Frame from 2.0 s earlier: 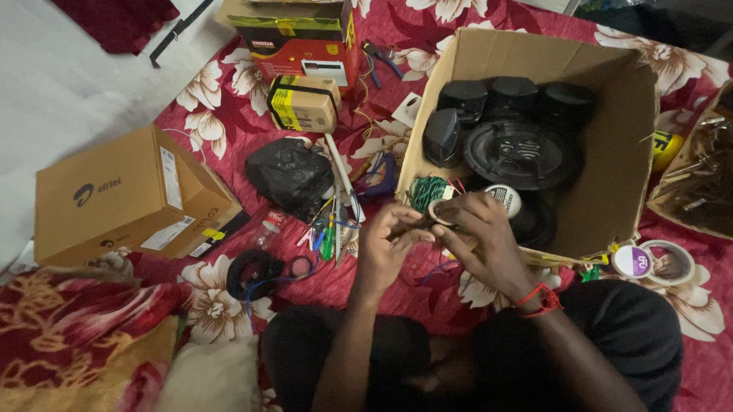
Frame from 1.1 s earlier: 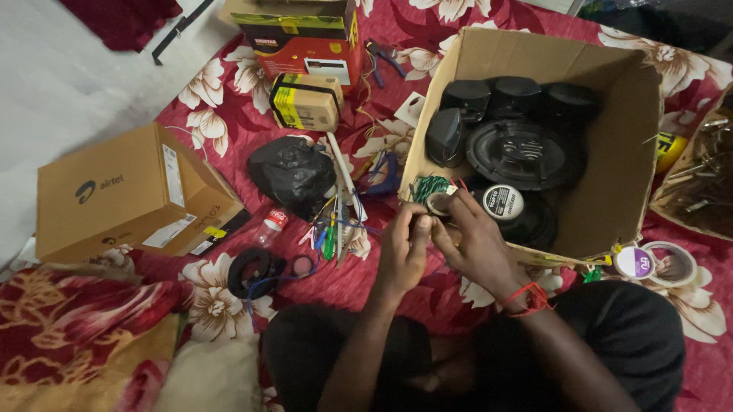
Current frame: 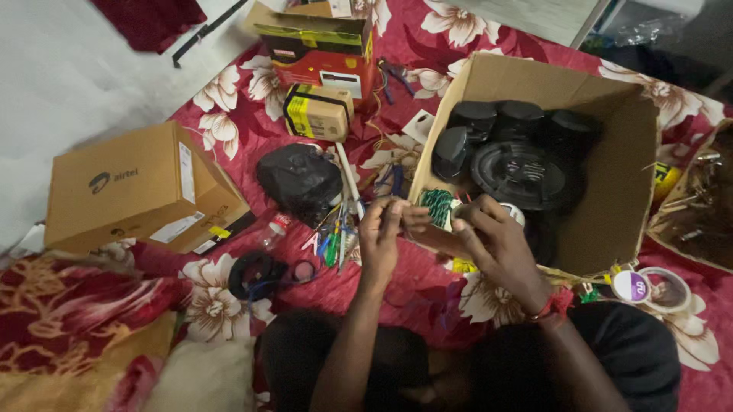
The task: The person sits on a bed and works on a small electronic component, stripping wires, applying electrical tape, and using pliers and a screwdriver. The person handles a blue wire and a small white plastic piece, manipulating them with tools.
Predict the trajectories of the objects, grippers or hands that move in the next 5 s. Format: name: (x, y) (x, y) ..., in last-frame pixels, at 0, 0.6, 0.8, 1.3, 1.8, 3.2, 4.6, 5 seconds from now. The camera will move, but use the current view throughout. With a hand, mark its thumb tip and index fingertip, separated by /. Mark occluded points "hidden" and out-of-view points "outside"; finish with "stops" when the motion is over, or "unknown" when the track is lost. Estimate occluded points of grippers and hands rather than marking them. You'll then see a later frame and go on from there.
black electrical tape roll: (463, 213) (389, 281) (389, 281) (389, 281) (389, 281) hidden hidden hidden
thin blue wire with connector: (415, 286) (378, 285) (417, 290) (428, 291) (438, 289) (443, 272) (447, 273) (448, 281)
left hand: (395, 207)/(405, 203) (385, 223)/(380, 218) (396, 221)/(388, 216) (404, 231)/(410, 220) (375, 213)/(382, 186) (429, 239)/(426, 225) (439, 254)/(437, 243) (441, 256)/(448, 250)
right hand: (457, 225)/(456, 219) (412, 246)/(404, 231) (405, 247)/(402, 227) (424, 235)/(417, 251) (457, 210)/(466, 221) (455, 225)/(451, 209) (446, 238)/(436, 237) (456, 242)/(443, 244)

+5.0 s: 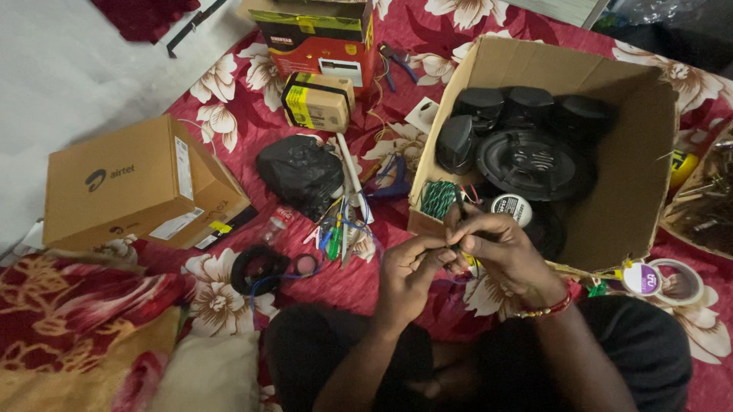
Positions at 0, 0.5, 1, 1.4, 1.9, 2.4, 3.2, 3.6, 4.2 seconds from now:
thin blue wire with connector: (456, 280) (455, 286) (456, 292) (468, 284) (457, 280) (429, 276) (433, 273) (442, 285) (453, 268)
left hand: (448, 253)/(456, 247) (446, 251)/(451, 239) (443, 248)/(452, 248) (452, 255)/(455, 245) (427, 241)/(427, 227) (413, 232)/(416, 224) (409, 233)/(415, 228) (415, 230)/(435, 208) (404, 230)/(397, 205)
right hand: (465, 240)/(451, 242) (465, 236)/(448, 241) (465, 239)/(454, 250) (469, 225)/(464, 224) (478, 212)/(481, 193) (444, 249)/(443, 232) (443, 252)/(439, 237) (459, 223)/(449, 218) (458, 218)/(457, 213)

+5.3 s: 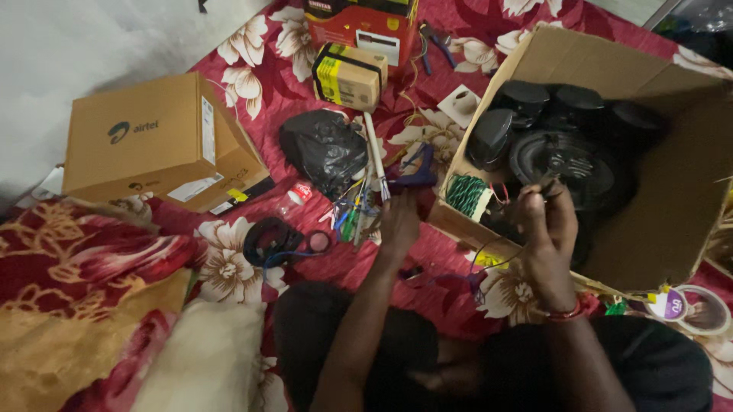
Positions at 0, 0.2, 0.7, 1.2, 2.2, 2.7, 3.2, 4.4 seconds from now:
thin blue wire with connector: (479, 256) (471, 258) (479, 263) (487, 267) (465, 300) (451, 305) (433, 319) (458, 279)
light blue handled wire cutter: hidden hidden hidden hidden hidden hidden outside (465, 257)
left hand: (411, 217)/(409, 193) (411, 214)/(409, 192) (448, 249)/(435, 199) (455, 209)/(436, 170) (529, 227)/(533, 216) (510, 223)/(512, 195) (497, 229)/(500, 224) (453, 246)/(454, 247)
right hand: (534, 193)/(528, 194) (546, 186)/(538, 188) (561, 195)/(556, 193) (529, 197)/(530, 194) (631, 260)/(627, 240) (662, 261)/(667, 241) outside (488, 201)/(469, 204)

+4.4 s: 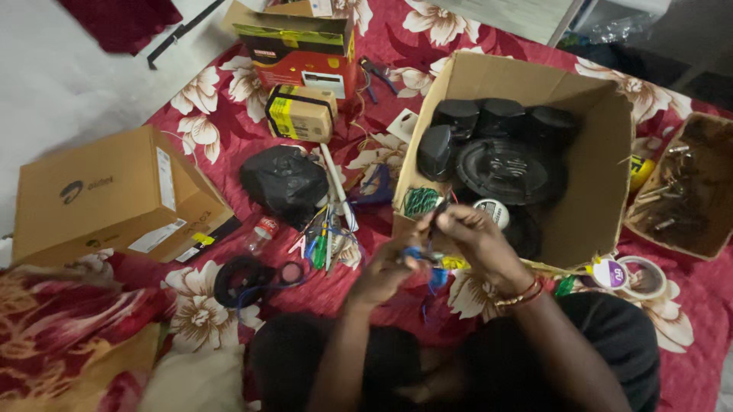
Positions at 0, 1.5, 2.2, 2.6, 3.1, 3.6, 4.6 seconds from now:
black electrical tape roll: (380, 284) (380, 284) (382, 282) (406, 240) (425, 250) (419, 248) (414, 248)
thin blue wire with connector: (428, 292) (437, 267) (443, 276) (441, 278) stops
light blue handled wire cutter: (426, 263) (352, 240) (343, 257) stops
left hand: (419, 263)/(421, 264) (362, 252)/(355, 234) (380, 275)/(376, 268) (389, 249)/(383, 239) (413, 259)/(405, 235) (424, 271)/(406, 247) (409, 259)/(409, 260)
right hand: (443, 217)/(427, 223) (436, 221)/(427, 219) (441, 221)/(435, 218) (445, 227)/(437, 220) (435, 263)/(432, 239) (428, 248)/(423, 235) (428, 256)/(431, 236)

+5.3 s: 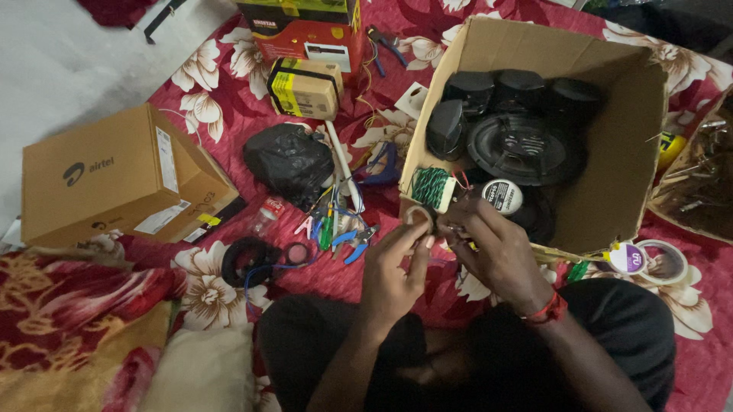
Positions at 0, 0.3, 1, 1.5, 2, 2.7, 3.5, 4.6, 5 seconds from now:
black electrical tape roll: (418, 219) (432, 225) (438, 225) (437, 225) (433, 226) (428, 229) (432, 229) stops
left hand: (431, 239)/(433, 219) (434, 249)/(439, 234) (421, 235)/(424, 219) (422, 245)/(413, 219) (425, 246)/(415, 225) (427, 247)/(419, 226) (435, 251)/(426, 228) (426, 241)/(438, 226) (424, 240)/(429, 235)
right hand: (443, 238)/(447, 216) (468, 219)/(469, 204) (465, 215)/(460, 204) (460, 214)/(458, 206) (468, 212)/(451, 216) (457, 222)/(455, 225) (453, 230)/(451, 216) (450, 247)/(445, 237) (439, 236)/(436, 231)

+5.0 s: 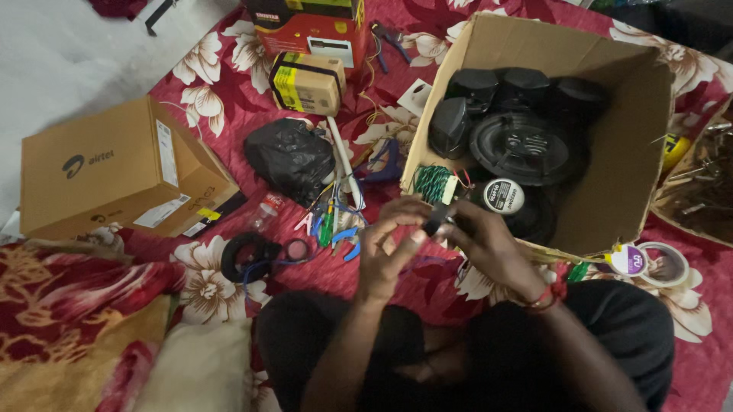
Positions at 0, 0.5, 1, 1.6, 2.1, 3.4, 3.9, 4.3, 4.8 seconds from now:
black electrical tape roll: (438, 220) (431, 232) (426, 234) (450, 231) (451, 237) (450, 239) (434, 219) (447, 226) (452, 238)
thin blue wire with connector: (452, 265) (457, 276) (454, 276) (443, 271) (446, 266) (457, 271) (445, 258) (463, 265) (469, 268)
left hand: (426, 235)/(432, 231) (444, 256)/(418, 236) (427, 263)/(412, 234) (424, 241)/(408, 220) (464, 279)/(449, 240) (436, 259)/(438, 236) (421, 243)/(430, 234) (449, 252)/(439, 234) (459, 262)/(446, 246)
right hand: (441, 232)/(438, 226) (460, 214)/(454, 231) (469, 233)/(452, 254) (446, 261)/(434, 268) (465, 231)/(451, 215) (476, 252)/(475, 253) (439, 240)/(442, 231) (454, 219)/(443, 216) (483, 214)/(468, 216)

